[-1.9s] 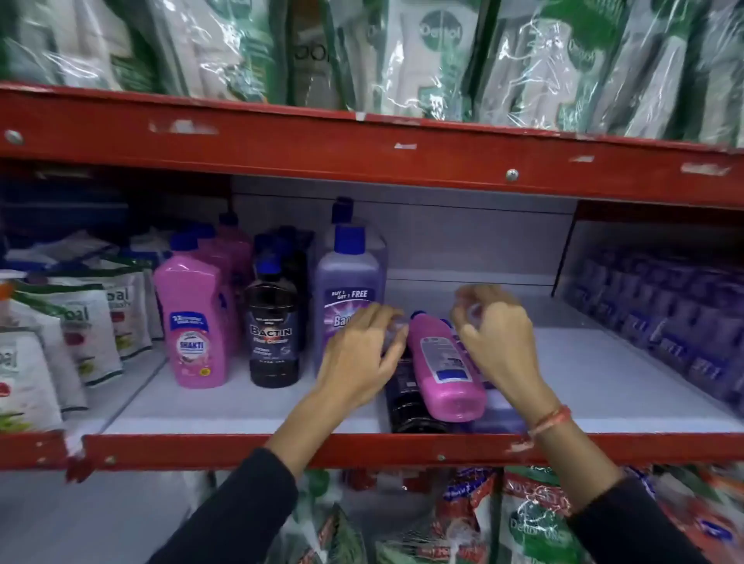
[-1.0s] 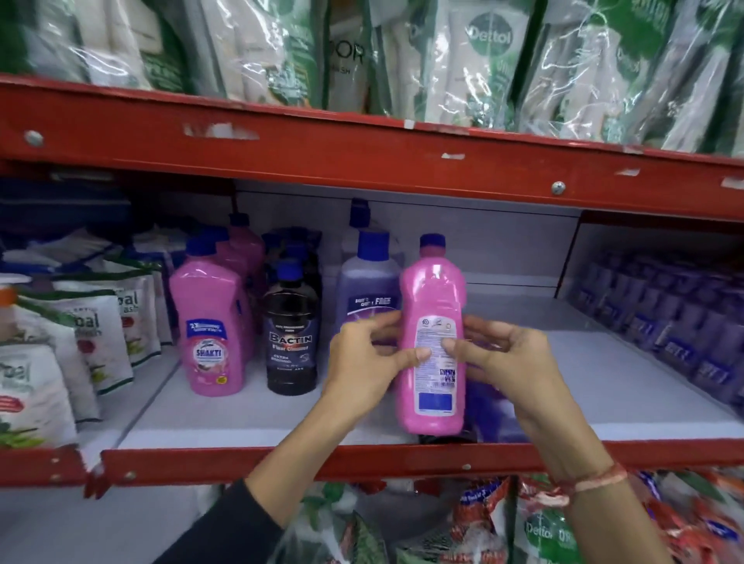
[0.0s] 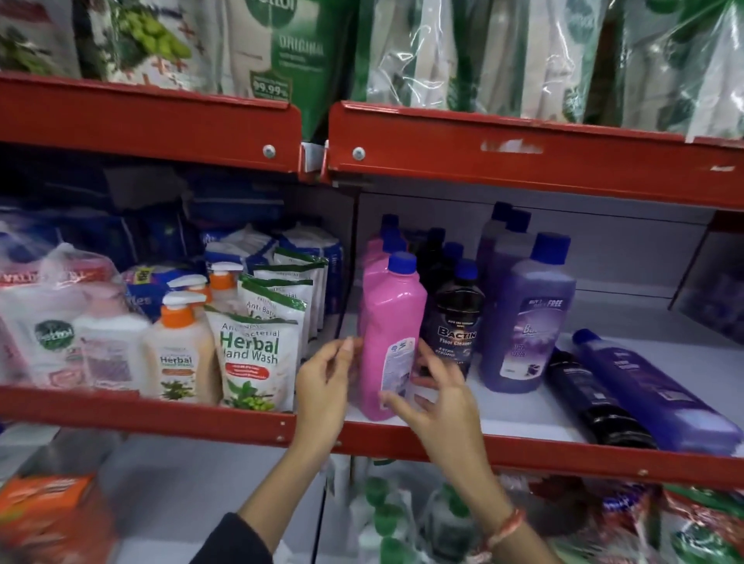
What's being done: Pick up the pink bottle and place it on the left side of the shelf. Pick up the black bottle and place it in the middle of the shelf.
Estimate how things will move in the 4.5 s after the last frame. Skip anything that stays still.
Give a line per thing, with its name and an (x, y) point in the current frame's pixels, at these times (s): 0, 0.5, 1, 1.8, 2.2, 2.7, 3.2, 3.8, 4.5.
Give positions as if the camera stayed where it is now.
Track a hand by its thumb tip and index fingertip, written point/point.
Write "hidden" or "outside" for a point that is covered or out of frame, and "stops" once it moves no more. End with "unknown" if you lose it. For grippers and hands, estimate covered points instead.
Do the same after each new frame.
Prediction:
black bottle with blue cap: (595, 398) (595, 398) (595, 398) (606, 386) (550, 358) (492, 356) (475, 356) (471, 348) (469, 349)
left hand: (355, 344)/(368, 342) (380, 379)/(356, 327) (378, 365)/(364, 336) (612, 398)/(594, 373) (537, 401)/(512, 346) (484, 374)/(470, 349) (483, 385)/(452, 325) (473, 377)/(447, 330) (647, 377)/(618, 378)
right hand: (380, 394)/(415, 337) (390, 387)/(395, 339) (430, 374)/(439, 334) (617, 403)/(621, 375) (564, 377)/(570, 340) (505, 380)/(514, 358) (469, 408)/(471, 353) (473, 388)/(487, 331) (647, 364)/(642, 372)

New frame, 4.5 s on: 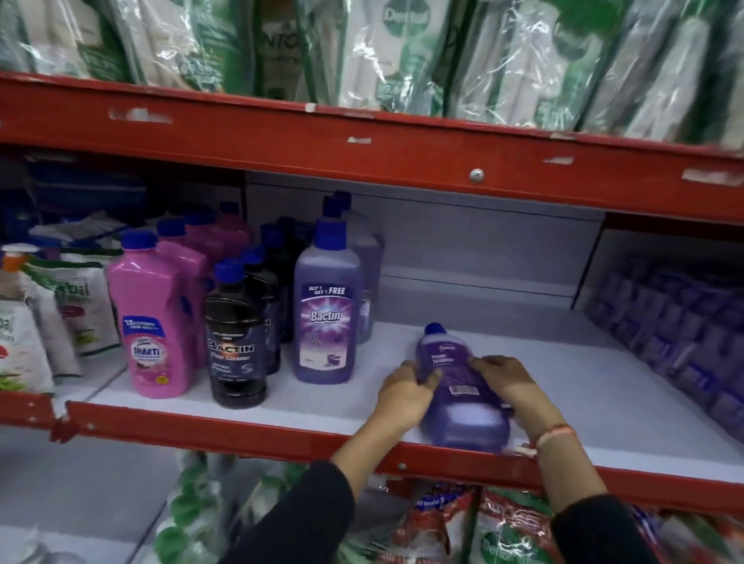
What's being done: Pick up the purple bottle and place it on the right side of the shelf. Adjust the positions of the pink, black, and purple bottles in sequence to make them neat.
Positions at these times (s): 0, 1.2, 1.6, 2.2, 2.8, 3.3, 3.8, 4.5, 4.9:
pink bottle with blue cap: (150, 316) (150, 316) (150, 316) (150, 316) (150, 316) (143, 318) (118, 328) stops
purple bottle with blue cap: (459, 390) (323, 337) (324, 336) (320, 327) stops
left hand: (440, 370)/(426, 372) (296, 363)/(308, 349) (300, 383)/(295, 354) (320, 389)/(271, 321) (158, 371)/(144, 321) (49, 319)/(109, 294) outside/(83, 307) (100, 381)/(143, 341) (146, 350)/(176, 309)
right hand: (464, 358)/(472, 367) (334, 378)/(360, 351) (301, 387)/(317, 346) (341, 371)/(357, 318) (211, 383)/(223, 329) (116, 334)/(157, 295) (115, 352)/(141, 308) (218, 348)/(241, 308) (229, 377)/(242, 313)

